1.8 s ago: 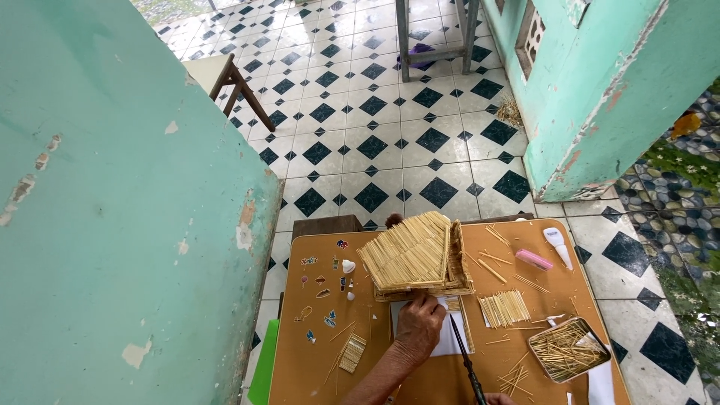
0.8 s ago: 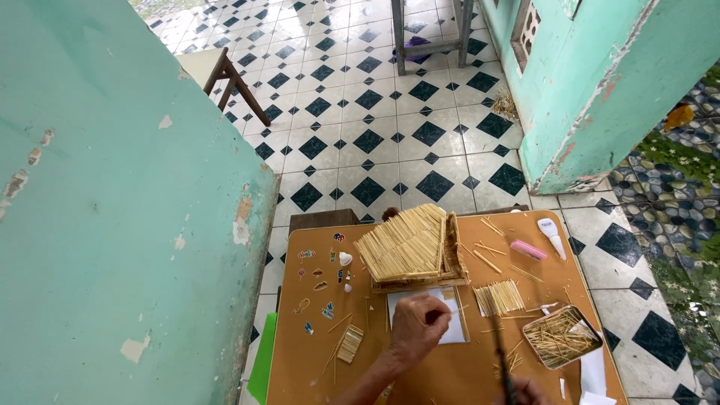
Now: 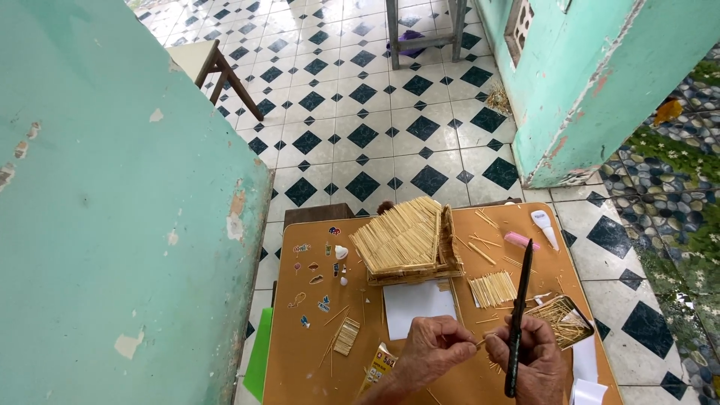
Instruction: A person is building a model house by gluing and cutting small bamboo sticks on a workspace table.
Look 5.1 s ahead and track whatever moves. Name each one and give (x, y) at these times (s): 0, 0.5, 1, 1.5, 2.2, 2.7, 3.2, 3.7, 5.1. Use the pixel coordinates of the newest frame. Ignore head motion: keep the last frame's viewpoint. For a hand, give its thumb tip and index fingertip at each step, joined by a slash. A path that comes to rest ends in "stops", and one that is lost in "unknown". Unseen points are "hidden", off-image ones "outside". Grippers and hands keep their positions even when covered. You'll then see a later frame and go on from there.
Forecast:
black scissors: (516, 321) (517, 329) (522, 342) (505, 307) (533, 328) (529, 320) (518, 309) (497, 325) (534, 319)
small bamboo stick piece: (480, 343) (478, 323) (479, 323) (483, 335) (474, 308) (484, 319) (486, 318) hidden (480, 329)
left hand: (474, 346)/(477, 345) (475, 332)/(472, 332) (476, 330)/(472, 331) (479, 339)/(478, 338) (466, 316)/(467, 317) (484, 325)/(485, 326) (493, 323)/(492, 320) (490, 333)/(493, 334) (476, 330)/(474, 332)
right hand: (489, 340)/(506, 322) (517, 359)/(520, 347) (513, 380)/(523, 354) (485, 337)/(503, 315) (521, 367)/(529, 342) (491, 327)/(513, 313) (491, 321)/(514, 311) (497, 342)/(500, 326) (498, 329)/(514, 319)

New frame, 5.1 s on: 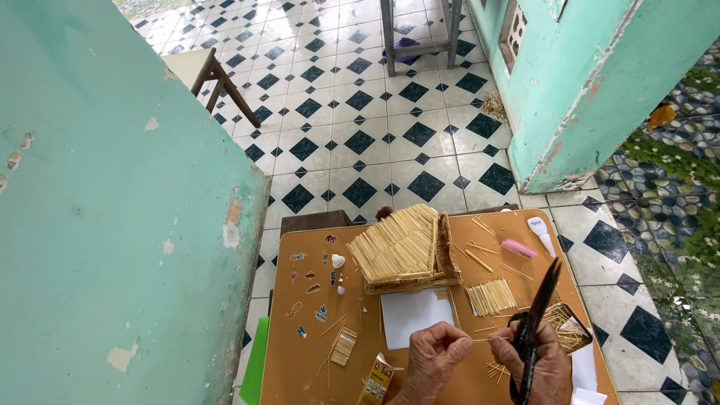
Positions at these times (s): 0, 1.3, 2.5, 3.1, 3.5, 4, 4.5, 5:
black scissors: (530, 328) (518, 340) (509, 336) (516, 355) (521, 360) (517, 364) (517, 365) (519, 372)
small bamboo stick piece: (476, 340) (471, 298) (480, 318) (490, 334) (494, 340) (492, 344) (492, 347) (502, 356)
left hand: (472, 340)/(470, 342) (465, 306)/(466, 304) (474, 322)/(473, 325) (482, 337)/(482, 342) (487, 346)/(490, 342) (480, 348)/(488, 341) (484, 348)/(488, 345) (492, 359)/(498, 352)
right hand: (493, 339)/(510, 328) (518, 367)/(517, 362) (504, 364)/(513, 357) (509, 381)/(523, 366) (513, 387)/(529, 378) (510, 394)/(520, 379) (509, 402)/(521, 380) (517, 403)/(528, 388)

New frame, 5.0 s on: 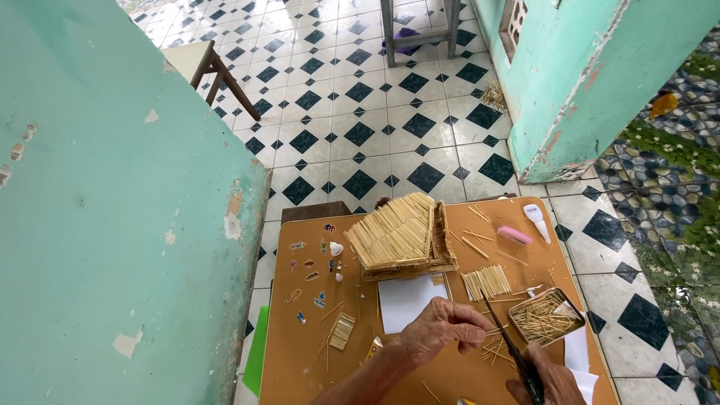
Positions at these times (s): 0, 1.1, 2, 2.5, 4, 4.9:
black scissors: (513, 352) (493, 377) (486, 377) stops
small bamboo stick piece: (493, 332) (469, 319) (480, 321) (474, 318) (469, 303) (460, 293)
left hand: (483, 335)/(489, 329) (460, 325)/(463, 323) (476, 326)/(475, 318) (467, 318)/(479, 316) (466, 302)/(472, 304) (445, 289)/(456, 286)
right hand: (511, 381)/(521, 366) (518, 386)/(512, 364) (482, 325)/(473, 308) (479, 321)/(477, 312) (472, 305)/(476, 302) (456, 286)/(463, 288)

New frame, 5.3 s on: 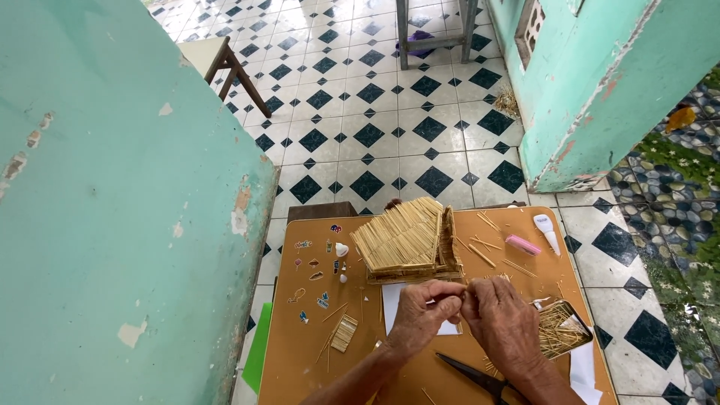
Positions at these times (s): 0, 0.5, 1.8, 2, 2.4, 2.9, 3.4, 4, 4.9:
small bamboo stick piece: (465, 292) (464, 305) (471, 311) (469, 319) (466, 321) (468, 318) (473, 318) stops
left hand: (461, 302)/(468, 288) (460, 303)/(459, 306) (470, 314)/(469, 318) (460, 318)/(462, 324) (463, 318)/(467, 318) (469, 320)/(472, 321) (473, 319)/(476, 321) (477, 321)/(479, 321) (476, 324)/(476, 326)
right hand: (467, 294)/(476, 295) (467, 309)/(473, 308) (474, 310)/(470, 317) (477, 321)/(478, 320) (471, 331)/(467, 320) (472, 332)/(472, 325) (474, 330)/(475, 317) (484, 325)/(482, 322) (484, 332)/(479, 313)

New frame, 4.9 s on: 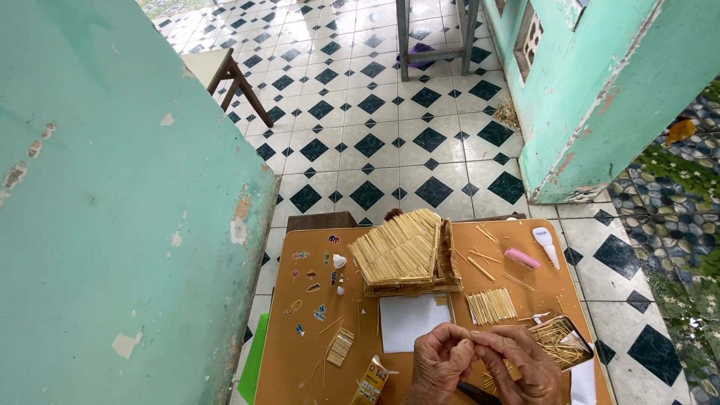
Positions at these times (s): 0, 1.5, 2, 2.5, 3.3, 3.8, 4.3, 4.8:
small bamboo stick piece: (472, 336) (468, 333) (468, 331) (461, 323) (451, 310) (467, 304) (454, 299) (454, 294)
left hand: (472, 340)/(472, 343) (468, 337)/(468, 339) (467, 335)/(468, 337) (467, 324)/(463, 331) (445, 305)/(447, 302) (469, 314)/(465, 300) (453, 303)/(453, 302) (446, 296)/(447, 296)
right hand: (479, 350)/(473, 331) (476, 338)/(472, 331) (478, 336)/(469, 321) (478, 333)/(474, 317) (457, 313)/(460, 320) (473, 312)/(474, 311) (458, 312)/(452, 312) (475, 306)/(468, 293)

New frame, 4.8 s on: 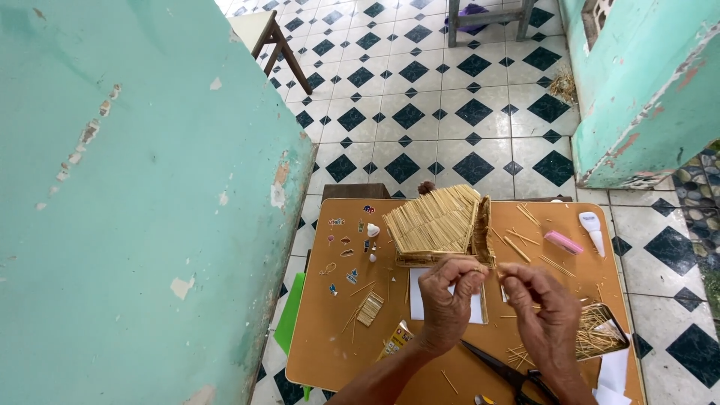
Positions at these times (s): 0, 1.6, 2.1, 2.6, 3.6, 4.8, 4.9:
black scissors: (512, 377) hidden hidden (569, 364) (547, 332) (557, 353) (560, 356)
small bamboo stick piece: (491, 267) (502, 271) (494, 271) (493, 277) (516, 307) hidden hidden
left hand: (483, 268)/(483, 269) (503, 274)/(505, 279) (493, 275)/(497, 279) (489, 280)/(494, 282) (516, 315)/(519, 305) (529, 336)/(535, 332) (532, 339)/(532, 337)

